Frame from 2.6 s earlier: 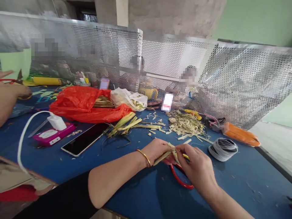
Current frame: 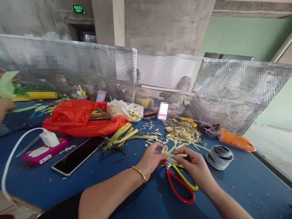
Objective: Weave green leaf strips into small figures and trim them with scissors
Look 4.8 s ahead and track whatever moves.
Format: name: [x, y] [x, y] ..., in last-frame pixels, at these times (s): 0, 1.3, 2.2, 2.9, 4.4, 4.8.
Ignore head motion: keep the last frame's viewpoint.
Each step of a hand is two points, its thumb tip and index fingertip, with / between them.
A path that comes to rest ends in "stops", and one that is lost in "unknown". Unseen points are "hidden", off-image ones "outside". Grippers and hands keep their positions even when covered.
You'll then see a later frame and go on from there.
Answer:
woven green leaf strips: [168, 155] [170, 160] [170, 161] [172, 163] [176, 174] [172, 164]
left hand: [171, 155]/[165, 150] [171, 162]/[168, 159] [171, 160]/[168, 159] [173, 163]/[169, 161] [185, 177]/[180, 183] [179, 164]/[176, 171]
right hand: [175, 155]/[173, 156] [174, 162]/[176, 167] [170, 158]/[171, 159] [171, 159]/[174, 162] [175, 153]/[177, 161] [176, 151]/[178, 159]

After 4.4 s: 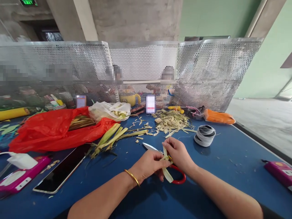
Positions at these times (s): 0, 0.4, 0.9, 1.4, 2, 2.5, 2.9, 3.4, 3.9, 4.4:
woven green leaf strips: [166, 161] [161, 153] [160, 149] [158, 145] [155, 146] [156, 148] [155, 148] [158, 154] [159, 155] [163, 160]
left hand: [173, 162]/[170, 168] [167, 151]/[165, 158] [165, 148]/[163, 155] [165, 147]/[161, 152] [161, 142]/[160, 147] [164, 146]/[159, 150] [162, 145]/[158, 147] [165, 147]/[162, 155] [166, 149]/[165, 159] [170, 158]/[163, 168]
right hand: [163, 142]/[166, 148] [163, 140]/[167, 147] [165, 141]/[166, 143] [157, 160]/[157, 162] [158, 154]/[157, 151] [160, 150]/[165, 158] [161, 147]/[169, 155] [161, 144]/[166, 150] [164, 141]/[165, 143] [159, 149]/[165, 153]

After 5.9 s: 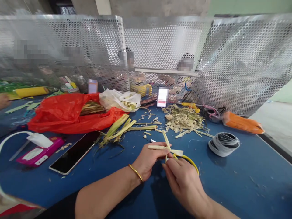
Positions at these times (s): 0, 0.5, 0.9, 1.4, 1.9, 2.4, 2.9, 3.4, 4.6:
woven green leaf strips: [168, 150] [166, 149] [168, 150] [174, 150] [171, 158] [171, 159] [168, 148] [168, 153] [167, 152]
left hand: [172, 150]/[171, 145] [173, 149]/[171, 148] [174, 151]/[172, 152] [165, 136]/[176, 150] [179, 155]/[176, 159] [178, 158]/[174, 164] [170, 145]/[173, 151] [171, 150]/[172, 152] [172, 147]/[168, 157]
right hand: [167, 165]/[170, 176] [173, 153]/[174, 158] [173, 155]/[178, 168] [181, 145]/[181, 151] [178, 150]/[178, 156] [178, 149]/[178, 156] [184, 141]/[180, 136] [173, 154]/[173, 162] [176, 149]/[174, 157]

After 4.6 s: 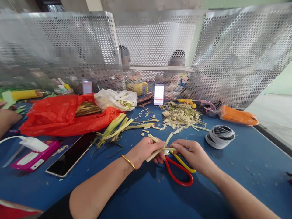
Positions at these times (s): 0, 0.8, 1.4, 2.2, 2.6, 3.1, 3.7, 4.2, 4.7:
woven green leaf strips: [164, 148] [168, 160] [168, 150] [168, 146] [169, 148] [167, 146] [165, 146] [170, 149] [169, 149]
left hand: [169, 142]/[165, 152] [172, 155]/[164, 168] [171, 148]/[172, 156] [172, 147]/[173, 143] [171, 147]/[173, 144] [168, 145]/[167, 140] [169, 147]/[170, 142] [172, 151]/[173, 146] [171, 149]/[166, 145]
right hand: [173, 144]/[172, 152] [171, 145]/[169, 144] [174, 147]/[171, 151] [165, 161]/[159, 160] [170, 143]/[175, 151] [167, 146]/[171, 153] [171, 150]/[166, 151] [168, 146]/[173, 153] [166, 147]/[170, 154]

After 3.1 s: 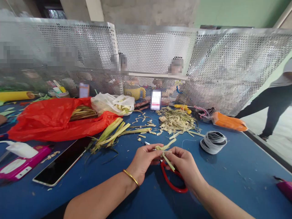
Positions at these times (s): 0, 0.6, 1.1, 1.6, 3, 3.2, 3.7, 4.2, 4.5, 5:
left hand: [165, 150]/[164, 145] [166, 152]/[167, 147] [169, 157]/[169, 151] [168, 155]/[163, 150] [163, 153]/[161, 149] [162, 152]/[160, 148] [167, 154]/[163, 151] stops
right hand: [164, 151]/[168, 158] [168, 155]/[163, 156] [165, 151]/[170, 158] [163, 152]/[167, 159] [167, 150]/[170, 150] [168, 151]/[168, 149] [171, 147]/[171, 148] [168, 149]/[163, 143] [168, 150]/[167, 148] [168, 150]/[166, 154]

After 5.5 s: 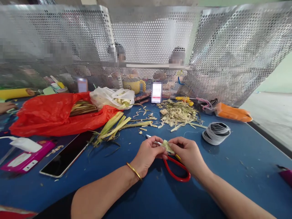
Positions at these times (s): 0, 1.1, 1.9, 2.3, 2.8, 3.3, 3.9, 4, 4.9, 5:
woven green leaf strips: [167, 147] [167, 148] [166, 147] [166, 148] [166, 155] [167, 154] [171, 155] [173, 155] [179, 155] [177, 152]
left hand: [169, 147]/[164, 144] [169, 148]/[165, 145] [168, 149]/[165, 145] [169, 152]/[167, 147] [168, 156]/[169, 152] [169, 156]/[173, 153] [177, 158]/[172, 166] [180, 159]/[174, 165] [191, 156]/[180, 162] [188, 152]/[177, 159]
right hand: [168, 143]/[167, 146] [168, 144]/[168, 146] [170, 147]/[168, 147] [171, 147]/[170, 143] [167, 147]/[167, 148] [167, 146]/[171, 150] [170, 143]/[174, 149] [171, 140]/[175, 147] [178, 137]/[181, 143] [178, 136]/[179, 142]

